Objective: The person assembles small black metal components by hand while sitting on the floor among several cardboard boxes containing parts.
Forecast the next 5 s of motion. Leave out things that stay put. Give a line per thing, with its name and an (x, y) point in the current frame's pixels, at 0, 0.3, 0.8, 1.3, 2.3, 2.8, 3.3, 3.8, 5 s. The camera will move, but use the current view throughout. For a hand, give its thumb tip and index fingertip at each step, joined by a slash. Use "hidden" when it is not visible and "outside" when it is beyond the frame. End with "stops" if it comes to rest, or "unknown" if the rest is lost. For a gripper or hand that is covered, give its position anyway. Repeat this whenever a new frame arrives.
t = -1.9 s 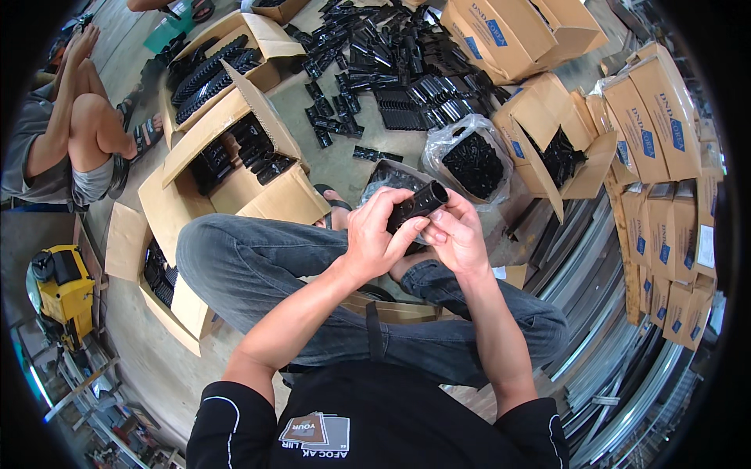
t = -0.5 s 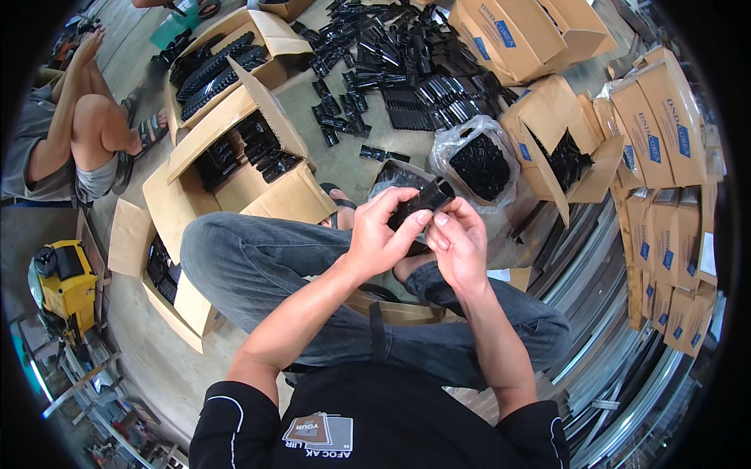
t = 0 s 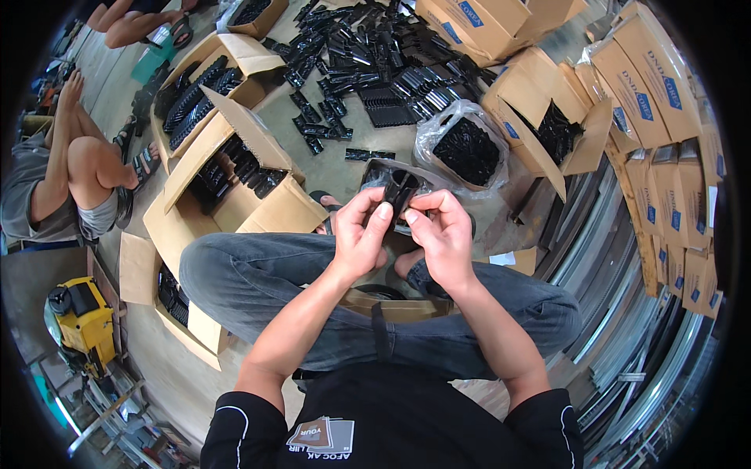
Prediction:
black metal pipe joint clamp: (398, 196) (395, 201) (398, 197) (405, 202) (381, 194) (382, 193) (380, 190) (387, 183) (391, 185)
left hand: (388, 206)/(397, 197) (385, 208)/(397, 199) (393, 210)/(395, 197) (411, 214)/(398, 190) (384, 195)/(381, 183) (387, 198)/(382, 181) (388, 196)/(380, 179) (395, 202)/(383, 179) (396, 205)/(382, 177)
right hand: (411, 215)/(415, 208) (408, 216)/(414, 211) (410, 211)/(412, 207) (425, 191)/(417, 198) (417, 209)/(418, 204) (415, 210)/(417, 205) (418, 184)/(424, 182) (407, 192)/(406, 179) (405, 194)/(409, 184)

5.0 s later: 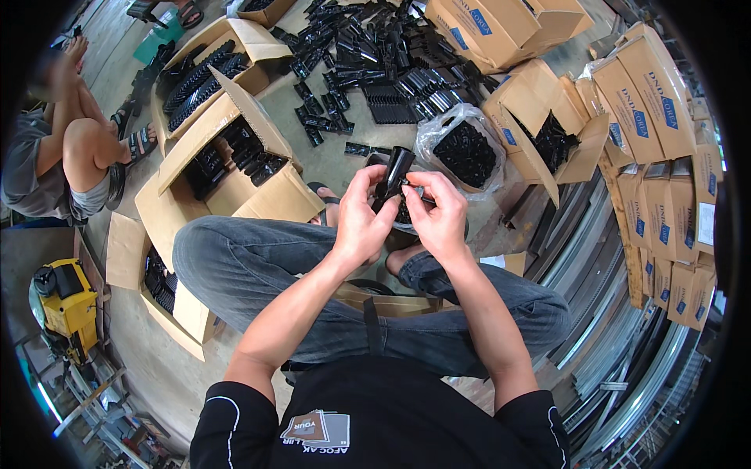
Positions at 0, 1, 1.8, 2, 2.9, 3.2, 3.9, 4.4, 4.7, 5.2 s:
right hand: (407, 188)/(412, 178) (406, 186)/(414, 186) (412, 183)/(417, 188) (411, 184)/(419, 184) (402, 187)/(412, 185) (408, 191)/(416, 186) (410, 185)/(416, 189) (421, 177)/(418, 186) (411, 186)/(412, 182) (404, 193)/(414, 184)

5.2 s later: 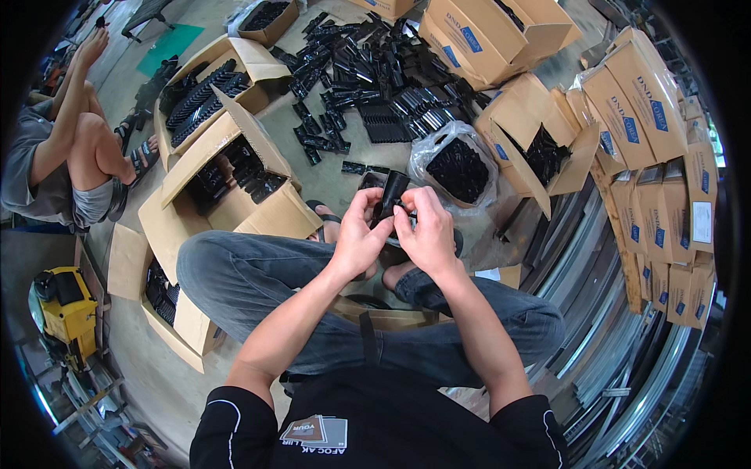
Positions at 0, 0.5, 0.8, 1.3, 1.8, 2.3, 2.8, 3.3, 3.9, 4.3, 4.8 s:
black metal pipe joint clamp: (391, 198) (390, 197) (390, 197) (391, 198) (380, 194) (391, 198) (398, 212) (394, 215) (391, 217) (387, 211) (371, 202)
left hand: (394, 220)/(387, 193) (394, 217)/(387, 192) (393, 217)/(387, 193) (395, 217)/(389, 192) (370, 195)/(372, 182) (390, 209)/(385, 186) (398, 227)/(395, 201) (396, 221)/(395, 203) (392, 212)/(390, 204) (384, 204)/(384, 198) (363, 186)/(361, 187)
right hand: (397, 210)/(407, 200) (403, 208)/(409, 195) (397, 206)/(407, 197) (399, 209)/(412, 192) (373, 226)/(387, 210) (388, 223)/(394, 207) (396, 232)/(401, 215) (395, 233)/(402, 219) (408, 213)/(409, 212) (427, 202)/(422, 194) (419, 208)/(418, 202)

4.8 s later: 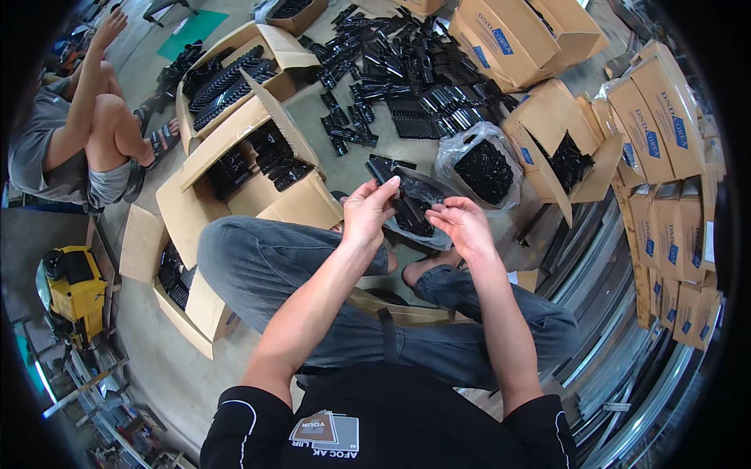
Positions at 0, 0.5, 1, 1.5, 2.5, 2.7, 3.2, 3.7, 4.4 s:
black metal pipe joint clamp: (399, 197) (396, 198) (388, 192) (400, 194) (407, 194) (411, 193) (412, 192) (426, 186) (421, 189)
left hand: (393, 180)/(390, 181) (390, 177)/(386, 180) (382, 176)/(376, 180) (400, 188)/(384, 187) (400, 188)/(405, 182) (399, 189)/(407, 177) (401, 190)/(408, 174) (422, 215)/(423, 179) (422, 224)/(422, 174)
right hand: (446, 206)/(445, 200) (447, 206)/(444, 201) (424, 211)/(429, 200) (399, 232)/(400, 225) (416, 218)/(433, 200) (416, 216)/(440, 199) (415, 217)/(441, 199) (424, 218)/(445, 192) (435, 228)/(436, 196)

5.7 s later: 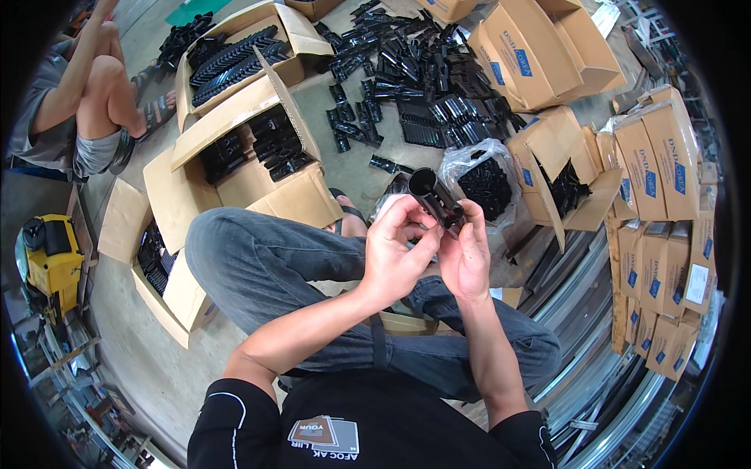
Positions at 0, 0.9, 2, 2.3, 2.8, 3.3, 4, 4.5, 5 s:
black metal pipe joint clamp: (438, 200) (439, 196) (439, 195) (439, 195) (436, 195) (426, 197) (400, 187) (407, 184) (417, 184)
left hand: (440, 233)/(434, 210) (439, 230)/(432, 224) (439, 232)/(435, 227) (442, 228)/(434, 227) (442, 228)/(425, 223) (431, 222)/(437, 223) (399, 195)/(408, 198) (409, 208)/(413, 198) (419, 210)/(424, 200)
right hand: (470, 226)/(458, 202) (471, 220)/(460, 201) (473, 219)/(461, 201) (474, 220)/(460, 202) (473, 222)/(458, 204) (441, 226)/(457, 207) (418, 227)/(428, 199) (414, 232)/(416, 222) (416, 235)/(418, 226)

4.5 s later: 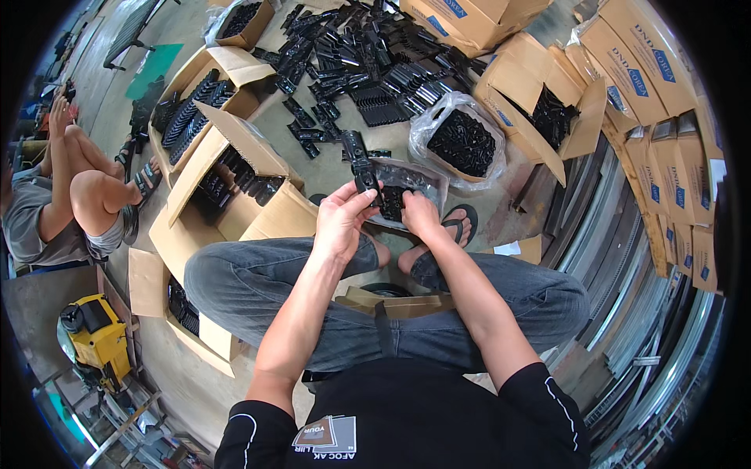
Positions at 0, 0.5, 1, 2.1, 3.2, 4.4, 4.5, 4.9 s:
black metal pipe joint clamp: (361, 170) (368, 167) (365, 156) (393, 171) stops
left hand: (370, 192)/(374, 181) (377, 192)/(381, 179) (378, 192)/(376, 171) (403, 215)/(402, 187) (402, 217)/(402, 188) (399, 214)/(383, 179) stops
right hand: (407, 210)/(407, 200) (410, 213)/(410, 204) (404, 186)/(400, 187) (406, 200)/(409, 188) (408, 200)/(403, 187) (401, 195)/(412, 195) stops

